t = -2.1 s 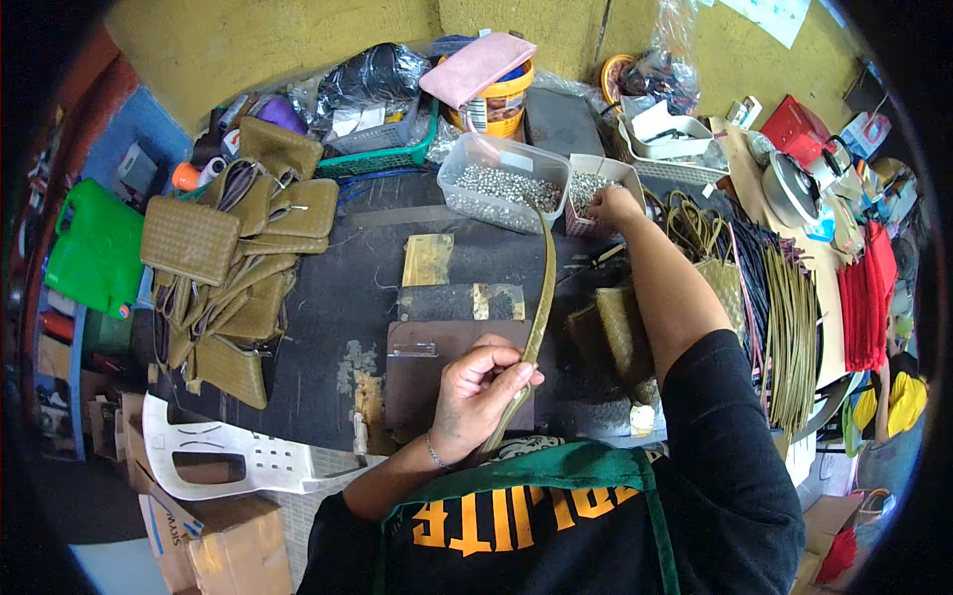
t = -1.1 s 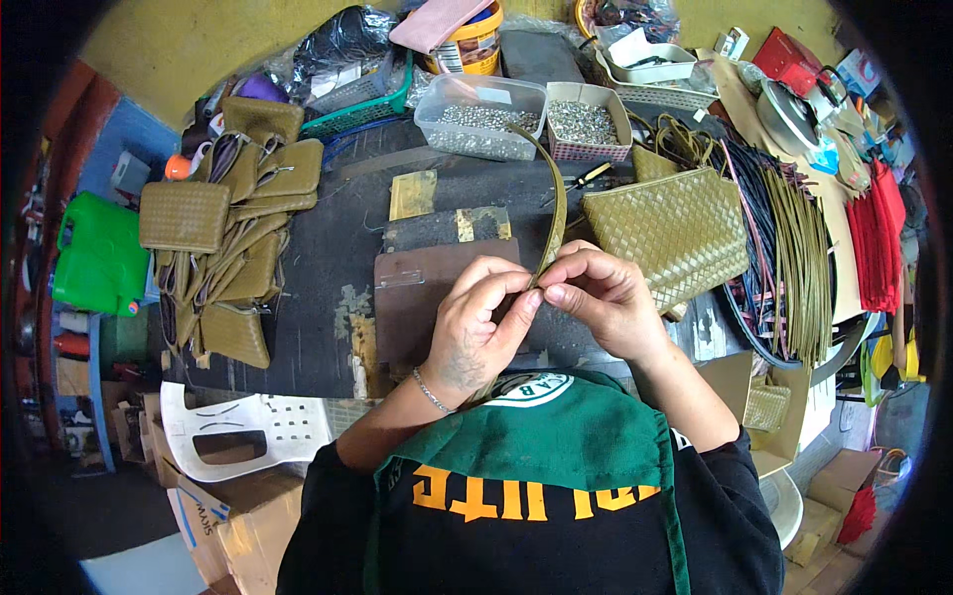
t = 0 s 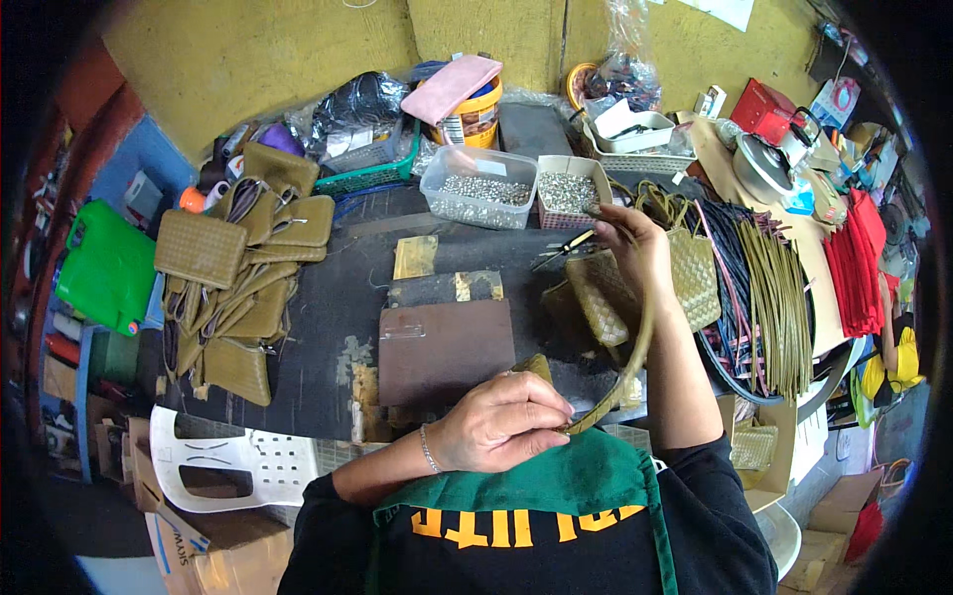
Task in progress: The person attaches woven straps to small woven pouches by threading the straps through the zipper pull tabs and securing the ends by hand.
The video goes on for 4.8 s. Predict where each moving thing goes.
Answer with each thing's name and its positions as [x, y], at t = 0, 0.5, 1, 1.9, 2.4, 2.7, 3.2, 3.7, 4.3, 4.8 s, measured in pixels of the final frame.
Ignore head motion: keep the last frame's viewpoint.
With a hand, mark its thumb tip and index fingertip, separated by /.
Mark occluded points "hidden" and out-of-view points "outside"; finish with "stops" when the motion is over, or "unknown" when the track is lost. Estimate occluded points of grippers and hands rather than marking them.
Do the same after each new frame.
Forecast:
olive woven zipper pouch: [532, 370] [524, 362] [517, 354] [515, 352] [511, 355] [509, 357] [486, 349] [423, 343] [416, 343] [451, 351]
olive woven strap: [645, 330] [716, 359] [706, 439] [704, 439] [705, 438] [689, 463] [706, 443] [670, 319] [675, 307] [680, 396]
left hand: [561, 438]/[560, 422] [549, 405]/[550, 387] [544, 406]/[542, 390] [543, 406]/[538, 388] [545, 406]/[554, 376] [536, 404]/[549, 386] [527, 402]/[539, 385] [484, 390]/[481, 368] [496, 386]/[493, 358] [496, 409]/[503, 389]
right hand: [602, 227]/[599, 211] [582, 340]/[585, 319] [577, 395]/[589, 380] [572, 403]/[585, 376] [561, 400]/[588, 381] [564, 406]/[580, 395] [574, 413]/[563, 384] [506, 199]/[505, 200] [502, 200]/[504, 200] [516, 141]/[526, 138]

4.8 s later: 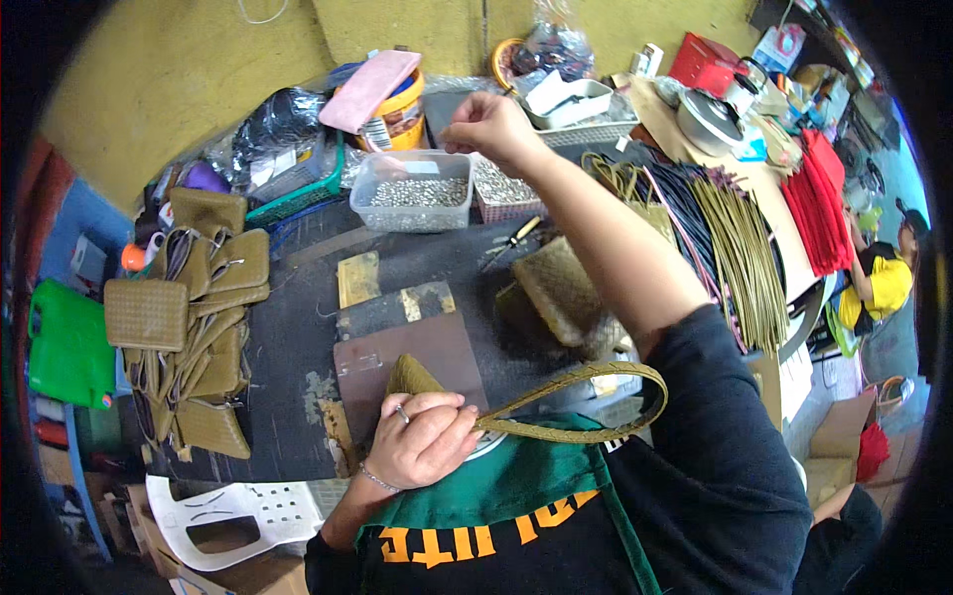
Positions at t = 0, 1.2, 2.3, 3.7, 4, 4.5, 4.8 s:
olive woven zipper pouch: [412, 382] [459, 390] hidden [473, 445] [473, 445] [612, 275] [621, 274]
olive woven strap: [661, 390] [699, 454] [704, 338] [568, 220] [712, 153] [616, 177] [608, 176]
small silver rivet cap: [444, 137] [539, 429] [555, 405] [520, 395] hidden hidden hidden
left hand: [471, 431]/[474, 413] [519, 445]/[528, 433] [522, 436]/[515, 398] [515, 394]/[527, 403] [442, 350]/[492, 330] [259, 313]/[252, 312] [171, 318]/[172, 342]
right hand: [446, 137]/[457, 131] [542, 432]/[543, 422] [533, 424]/[534, 402] [531, 401]/[520, 376] [595, 323]/[589, 300] [633, 178]/[649, 195] [695, 179]/[695, 177]

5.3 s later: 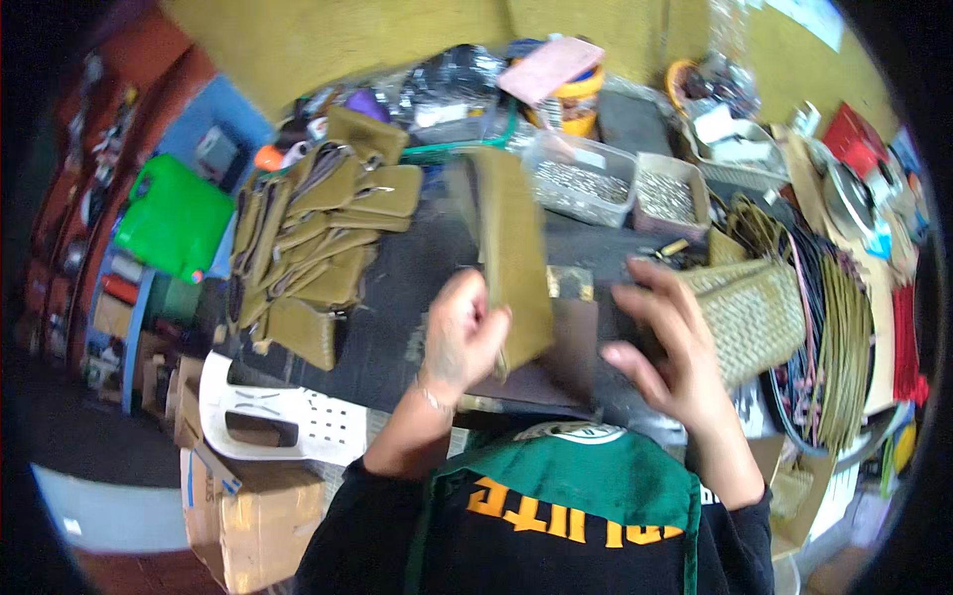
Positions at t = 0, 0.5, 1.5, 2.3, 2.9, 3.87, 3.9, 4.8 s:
olive woven zipper pouch: [511, 256] [599, 358] [610, 416] [522, 374] [573, 432] [606, 438] [609, 440] [621, 448]
olive woven strap: hidden hidden hidden hidden hidden [840, 364] [840, 361] [737, 328]
left hand: [495, 306]/[480, 306] [597, 417]/[581, 402] [588, 377]/[583, 323] [458, 379]/[453, 332] [617, 365]/[621, 344] [576, 379]/[596, 359] [581, 380]/[601, 359] [608, 345]/[621, 378]
right hand: [618, 351]/[636, 285] [594, 304]/[592, 256] [610, 322]/[608, 300] [676, 333]/[681, 328] [623, 335]/[627, 324] [825, 380]/[828, 389] [831, 374]/[832, 380] [794, 309]/[779, 298]

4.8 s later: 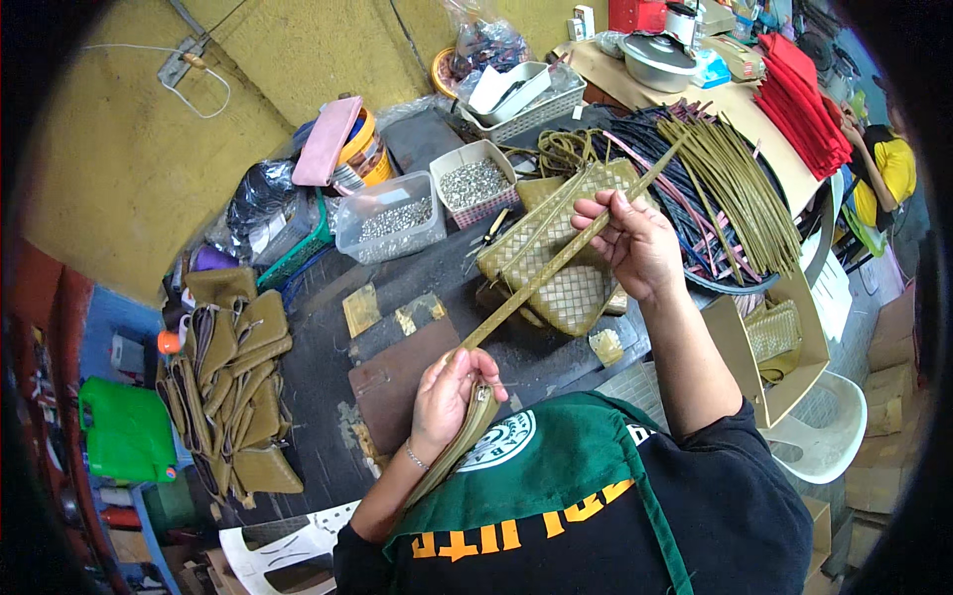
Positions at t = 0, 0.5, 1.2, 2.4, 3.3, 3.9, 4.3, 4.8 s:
olive woven zipper pouch: [460, 439] [451, 440] [445, 473] [464, 441] [467, 434] [476, 432] [456, 457] [444, 467]
olive woven strap: [566, 253] [561, 253] [581, 246] [578, 237] [580, 251] [545, 230] [534, 249] [535, 256]
left hand: [455, 349]/[489, 367] [455, 360]/[474, 341] [485, 393]/[505, 373] [472, 372]/[490, 375] [469, 377]/[488, 382] [483, 353]/[500, 354] [470, 378]/[491, 353] [495, 397]/[497, 385]
right hand: [619, 192]/[599, 195] [625, 188]/[609, 181] [621, 178]/[606, 152] [617, 163]/[617, 159] [610, 186]/[621, 180] [523, 274]/[521, 274] [518, 303]/[514, 291] [518, 309]/[512, 293]

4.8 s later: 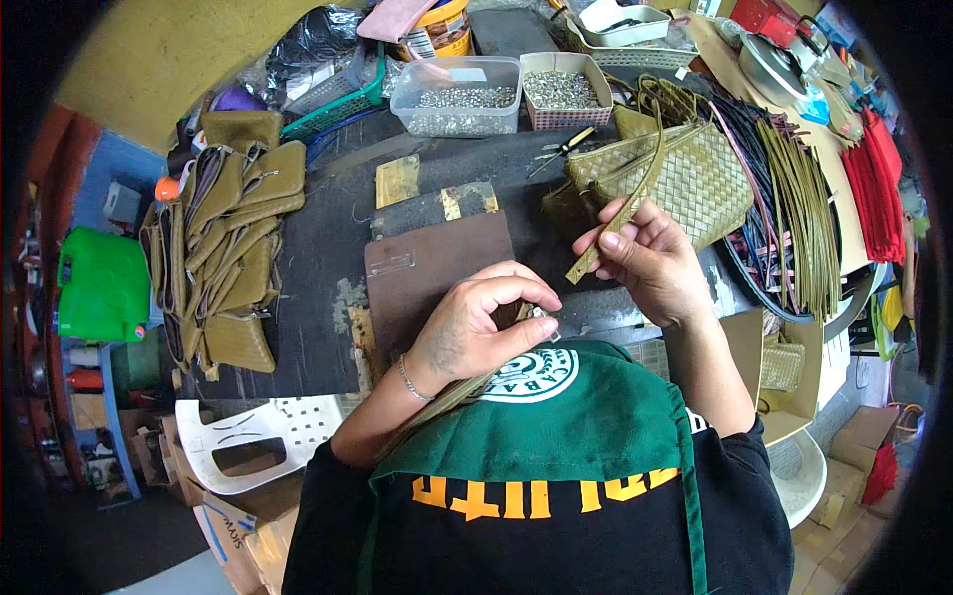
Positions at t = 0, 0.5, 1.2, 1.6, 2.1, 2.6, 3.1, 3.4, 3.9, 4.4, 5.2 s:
olive woven zipper pouch: [465, 388] [459, 381] [462, 380] [461, 377] [427, 362] [431, 377] [407, 379] [385, 381] [362, 390] [343, 389] [343, 377]
olive woven strap: [645, 184] [656, 195] [642, 201] [592, 179] [448, 178] [474, 161] [434, 174] [421, 163] [454, 192] [434, 198] [456, 191]
small silver rivet post: hidden hidden hidden hidden hidden hidden hidden [507, 192] [426, 280] [411, 287] hidden
left hand: [550, 321]/[554, 308] [532, 288]/[534, 283] [547, 294]/[545, 288] [503, 297]/[504, 292] [448, 279]/[451, 274] [463, 273]/[467, 269] [428, 241]/[435, 236] [413, 242]/[418, 240] [421, 286]/[416, 276] [404, 295]/[398, 281] [411, 304]/[399, 287]
right hand: [607, 231]/[602, 212] [615, 246]/[611, 223] [575, 268]/[589, 225] [545, 255]/[546, 207] [580, 99]/[588, 97] [575, 112]/[584, 110] [582, 22]/[579, 30] [510, 182]/[510, 172] [440, 288]/[437, 276] [422, 294]/[422, 285] [421, 280]/[435, 249]

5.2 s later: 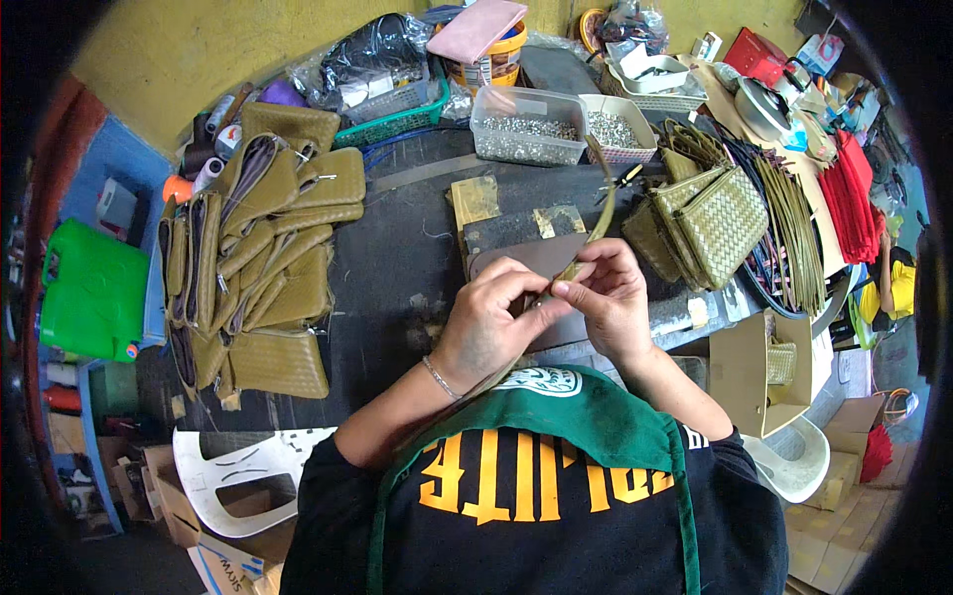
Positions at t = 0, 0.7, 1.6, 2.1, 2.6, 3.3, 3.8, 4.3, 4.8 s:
olive woven zipper pouch: [479, 387] [510, 376] hidden hidden hidden hidden hidden hidden hidden
olive woven strap: [608, 208] [621, 222] [626, 249] [702, 269] [688, 249] [614, 272] [711, 293] [722, 371] [719, 387]
left hand: [561, 307]/[546, 291] [559, 314]/[549, 311] [562, 363]/[572, 351] [553, 351]/[563, 335] [553, 349]/[555, 337] [554, 387]/[554, 372] [548, 369]/[556, 352] [541, 343]/[545, 328] [542, 346]/[540, 331]
right hand: [563, 286]/[579, 257] [587, 285]/[579, 258] [587, 168]/[590, 159] [628, 218]/[611, 215] [624, 247]/[629, 247] [591, 195]/[595, 186] [604, 238]/[605, 227] [582, 325]/[590, 312] [580, 338]/[588, 327]

